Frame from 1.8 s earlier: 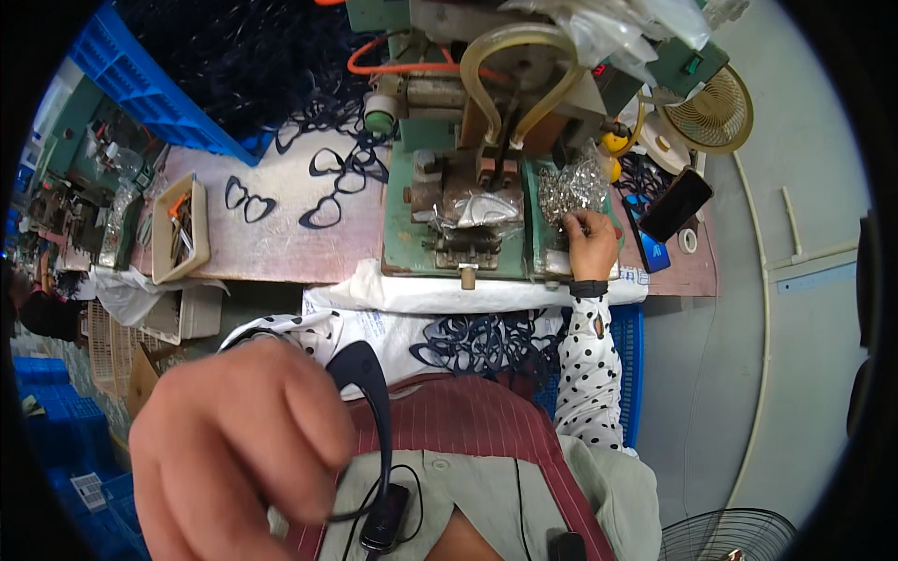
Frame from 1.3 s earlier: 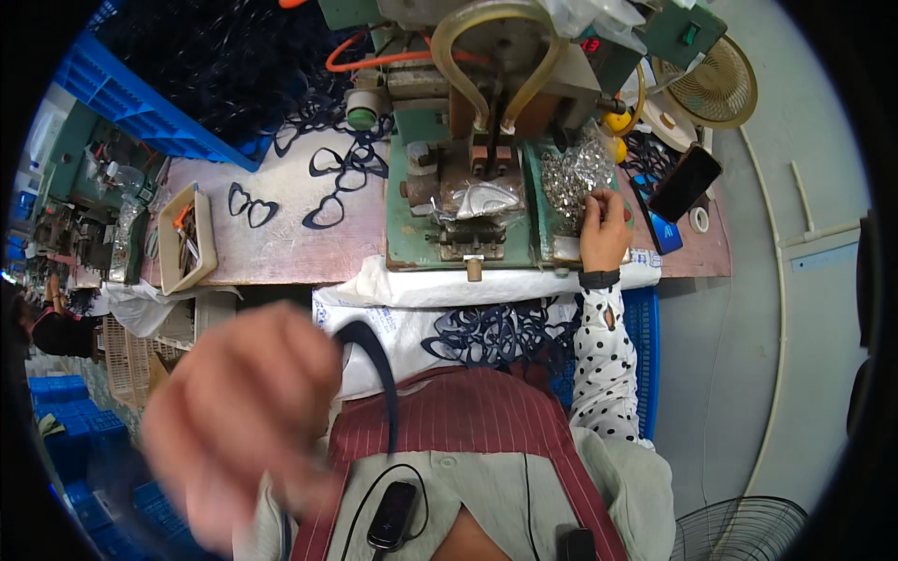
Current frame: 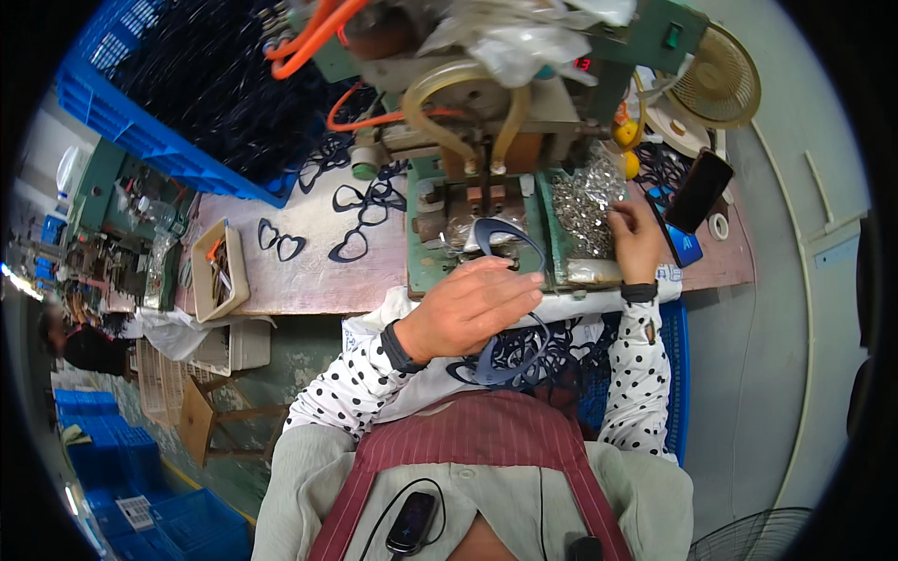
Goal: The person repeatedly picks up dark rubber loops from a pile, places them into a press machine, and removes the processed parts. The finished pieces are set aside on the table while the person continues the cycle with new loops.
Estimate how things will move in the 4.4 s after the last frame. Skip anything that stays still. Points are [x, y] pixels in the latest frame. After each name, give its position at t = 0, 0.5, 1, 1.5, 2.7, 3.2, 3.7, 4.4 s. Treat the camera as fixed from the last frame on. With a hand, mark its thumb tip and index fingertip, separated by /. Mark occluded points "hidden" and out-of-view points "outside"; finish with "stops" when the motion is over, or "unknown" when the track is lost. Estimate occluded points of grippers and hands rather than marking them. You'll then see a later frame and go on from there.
navy heart-shaped glasses frame: [361, 230] [361, 230] [344, 222] [424, 268] [523, 297] [531, 288] [531, 288] hidden
navy heart-shaped glasses frame: [365, 196] [365, 196] [365, 196] [365, 196] [365, 196] [365, 196] [359, 241] [483, 299]
left hand: [507, 309]/[537, 294] [503, 316]/[531, 298] [374, 211]/[365, 191] [430, 259]/[436, 238] [512, 323]/[546, 307] [403, 235]/[393, 232] [358, 222]/[352, 232] [505, 306]/[528, 285]
right hand: [608, 214]/[610, 205] [526, 214]/[519, 210] [593, 209]/[596, 204] [550, 220]/[549, 206] [602, 241]/[611, 229] [607, 220]/[609, 217] [611, 221]/[613, 214] [503, 224]/[519, 194]

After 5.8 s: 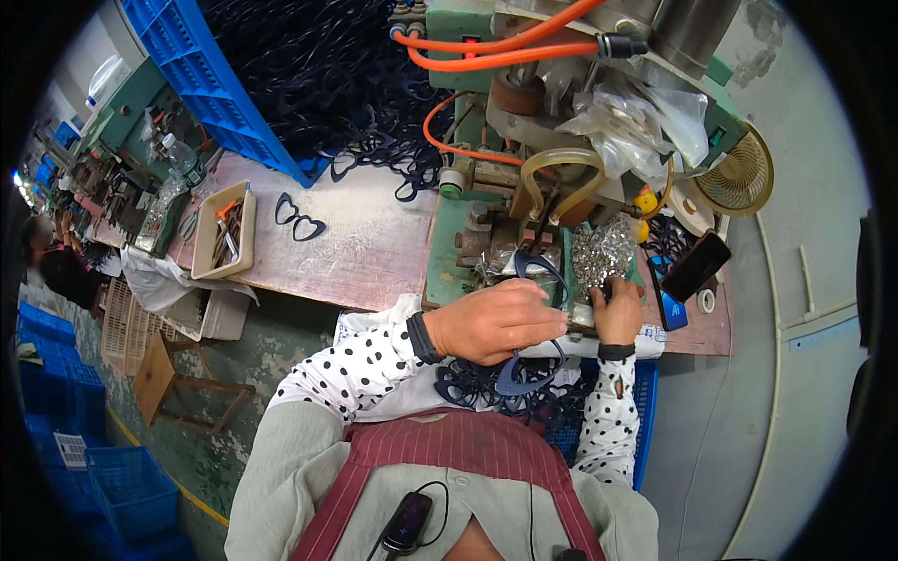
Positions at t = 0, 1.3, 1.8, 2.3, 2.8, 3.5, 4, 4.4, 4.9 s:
navy heart-shaped glasses frame: [299, 219] [380, 242] [524, 338] [534, 323] stops
bunch of navy glasses frames: hidden hidden hidden hidden hidden [430, 82] [423, 134] [401, 168] [372, 219]
left hand: [530, 338]/[564, 329] [394, 238]/[387, 236] [531, 361]/[552, 336] [526, 342]/[558, 334] [524, 354]/[555, 340] [432, 73]/[424, 53] [417, 129]/[428, 113] [397, 148]/[418, 138] [380, 212]/[390, 201]
right hand: [601, 288]/[611, 282] [582, 263]/[582, 252] [533, 253]/[561, 228] [617, 275]/[628, 264] [608, 278]/[615, 276] [642, 325]/[644, 322] [627, 283]/[629, 277] [623, 274]/[625, 272] [617, 270]/[619, 268]

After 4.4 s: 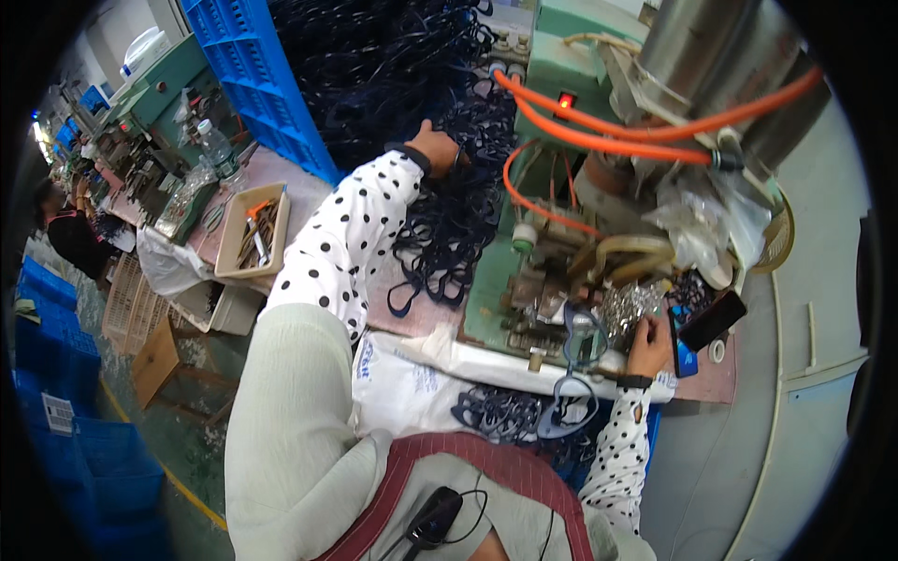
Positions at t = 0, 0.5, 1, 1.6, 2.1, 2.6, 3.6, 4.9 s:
bunch of navy glasses frames: [449, 196] [426, 251] [408, 239] [435, 243] stops
navy heart-shaped glasses frame: hidden hidden hidden hidden [397, 254] [485, 214] [557, 366] [554, 365]
left hand: [442, 173]/[463, 164] [423, 237]/[433, 227] [387, 236]/[396, 213] [442, 246]/[431, 275] [412, 257]/[405, 255] [525, 241]/[535, 227] [559, 372]/[595, 365] [431, 283]/[430, 279]
right hand: [645, 320]/[646, 318] [640, 316]/[642, 314] [640, 315]/[642, 313] [637, 316]/[639, 314] [622, 318]/[623, 308] [576, 303]/[604, 281] [645, 327]/[654, 318] [632, 318]/[632, 311]

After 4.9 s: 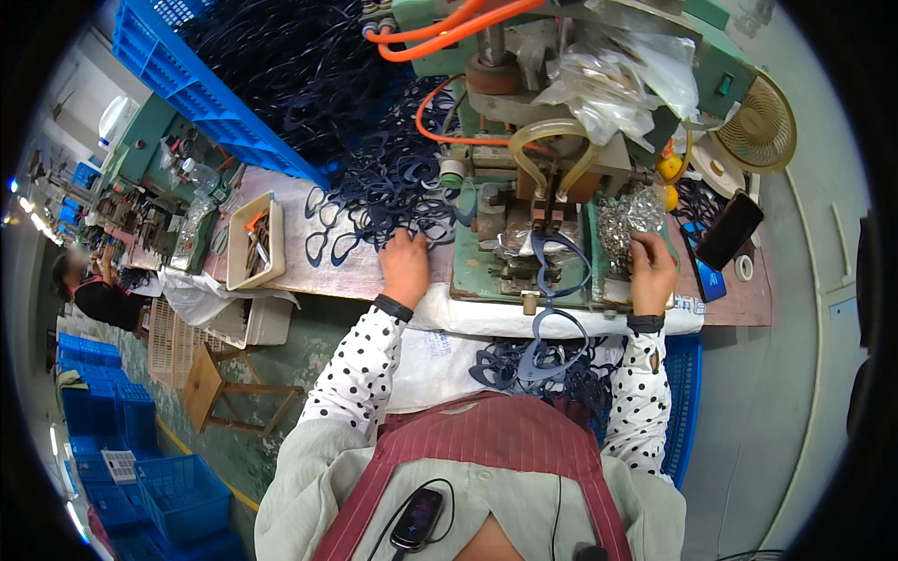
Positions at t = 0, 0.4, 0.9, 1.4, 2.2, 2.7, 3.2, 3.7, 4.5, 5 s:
navy heart-shaped glasses frame: [404, 236] [414, 208] [526, 304] [554, 305] [555, 305] [555, 305] [555, 305] hidden hidden hidden
navy heart-shaped glasses frame: hidden hidden hidden hidden [382, 203] [361, 165] [405, 193] [556, 322] [559, 305] [556, 306]
left hand: [424, 249]/[423, 245] [419, 217]/[413, 216] [526, 306]/[548, 291] [547, 312]/[579, 298] [407, 200]/[391, 198] [375, 172]/[375, 170] [416, 208]/[374, 174] [548, 327]/[575, 321] [552, 316]/[575, 303] [423, 216]/[404, 225]
right hand: [637, 244]/[636, 237] [569, 244]/[579, 219] [547, 229]/[576, 197] [632, 256]/[644, 242] [644, 247]/[646, 241] [622, 238]/[622, 227] [556, 237]/[575, 209] [596, 222]/[613, 197] [633, 248]/[638, 248] [646, 244]/[649, 241]

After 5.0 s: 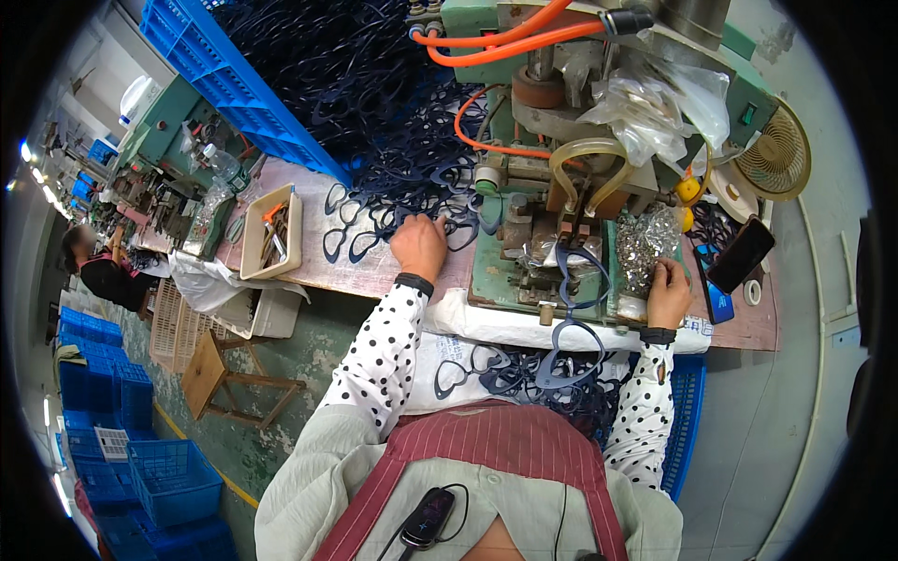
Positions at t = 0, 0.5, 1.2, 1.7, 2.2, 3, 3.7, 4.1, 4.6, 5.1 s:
navy heart-shaped glasses frame: hidden [404, 214] [491, 271] [570, 320] [569, 319] [570, 319] hidden hidden hidden hidden
navy heart-shaped glasses frame: hidden hidden hidden hidden hidden [459, 211] [551, 321] [569, 321] stops
left hand: [444, 220]/[425, 228] [417, 209]/[409, 218] [504, 257]/[509, 239] [570, 326]/[596, 315] [567, 327]/[597, 317] [452, 192]/[456, 194] [571, 336]/[590, 316] [570, 337]/[598, 325] [578, 335]/[605, 322] [437, 149]/[430, 145]
right hand: [661, 264]/[663, 261] [642, 250]/[642, 241] [572, 244]/[597, 219] [660, 253]/[672, 243] [644, 269]/[650, 267] [649, 265]/[652, 258] [577, 244]/[597, 220] [617, 235]/[638, 210] [643, 276]/[649, 274] [647, 269]/[652, 268]

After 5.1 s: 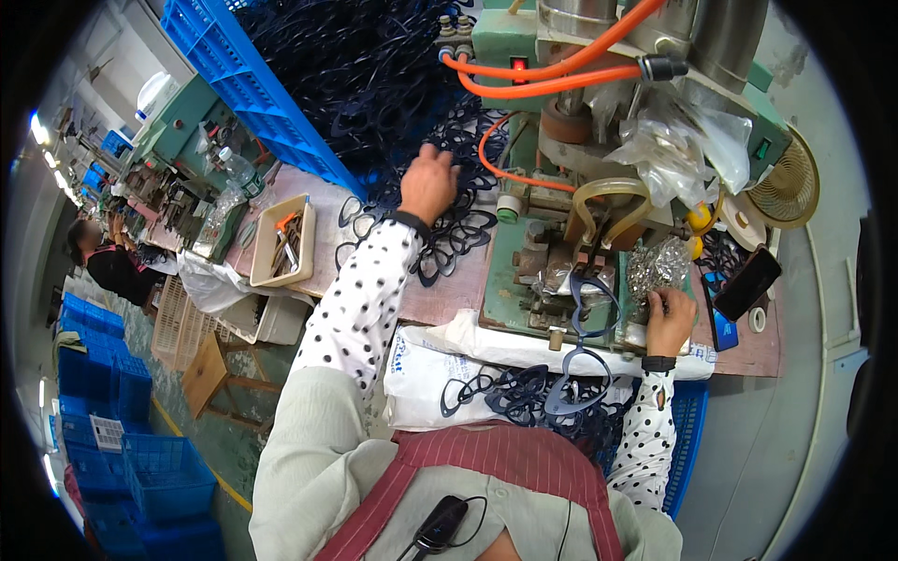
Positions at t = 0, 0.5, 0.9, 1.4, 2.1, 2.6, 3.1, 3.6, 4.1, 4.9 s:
navy heart-shaped glasses frame: hidden [462, 233] [469, 239] [555, 335] [582, 346] [584, 338] stops
left hand: [456, 168]/[449, 164] [466, 248]/[472, 240] [467, 247]/[468, 225] [553, 337]/[582, 327] [582, 355]/[608, 348] [478, 384]/[492, 380] [459, 394]/[474, 384] [535, 396]/[522, 395] [502, 411]/[500, 404] [458, 415]/[470, 411]
right hand: [656, 296]/[661, 295] [663, 299]/[665, 295] [625, 285]/[626, 272] [586, 271]/[613, 247] [648, 298]/[658, 290] [650, 290]/[660, 285] [658, 286]/[665, 285] [664, 282]/[667, 281] stops

